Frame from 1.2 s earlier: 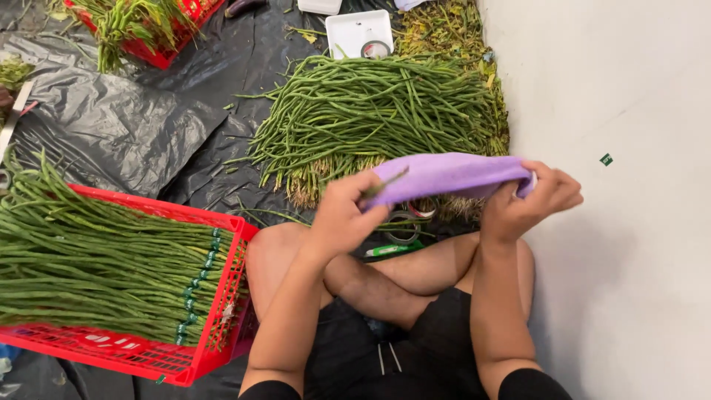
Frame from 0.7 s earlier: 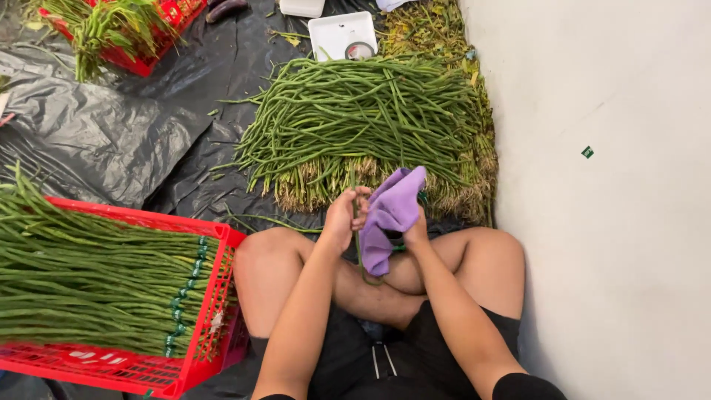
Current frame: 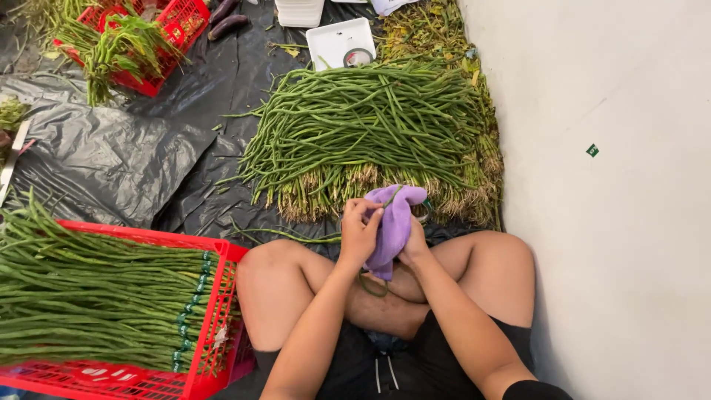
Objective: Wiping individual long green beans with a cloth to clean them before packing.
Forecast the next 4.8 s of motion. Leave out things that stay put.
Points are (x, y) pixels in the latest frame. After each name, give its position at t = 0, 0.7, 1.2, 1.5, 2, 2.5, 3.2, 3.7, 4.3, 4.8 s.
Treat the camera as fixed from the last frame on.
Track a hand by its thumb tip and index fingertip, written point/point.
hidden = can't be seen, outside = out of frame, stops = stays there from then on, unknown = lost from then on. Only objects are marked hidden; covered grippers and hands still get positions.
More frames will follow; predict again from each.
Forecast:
purple cloth: (391, 228) (404, 210) (370, 212) (403, 219) (449, 206) (400, 205) (374, 242) (361, 251) (369, 251) (395, 247)
long green bean: (369, 222) (394, 209) (406, 191) (404, 220) (428, 207) (397, 196) (355, 215) (338, 229) (323, 221) (293, 222)
left hand: (381, 211)/(382, 207) (380, 220)/(380, 220) (389, 228)/(387, 231) (395, 235)/(390, 237) (366, 228)/(363, 231) (380, 223)/(386, 218) (357, 222)/(363, 222) (306, 211)/(318, 213) (293, 212)/(306, 210) (255, 224)/(266, 217)
right hand: (409, 205)/(405, 210) (419, 202)/(408, 199) (401, 213)/(391, 212) (421, 203)/(410, 197) (503, 180)/(493, 169) (409, 203)/(400, 195) (375, 241)/(367, 239) (359, 246)/(351, 242) (374, 242)/(361, 232) (410, 226)/(399, 223)

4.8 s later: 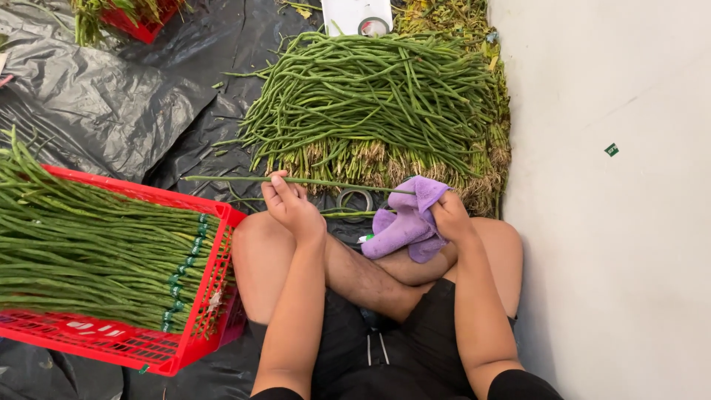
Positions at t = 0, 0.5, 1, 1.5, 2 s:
purple cloth: (409, 219) (417, 220) (437, 210) (431, 239) (452, 292)
long green bean: (311, 182) (303, 182) (246, 185) (363, 245) (436, 290)
left hand: (274, 178)/(285, 172) (258, 180)/(269, 175) (254, 182)/(261, 174) (361, 214)/(366, 206) (420, 275)/(435, 265)
right hand: (427, 199)/(414, 195) (441, 195)/(431, 192) (457, 187)/(446, 179) (460, 250)/(448, 227) (490, 306)/(476, 285)

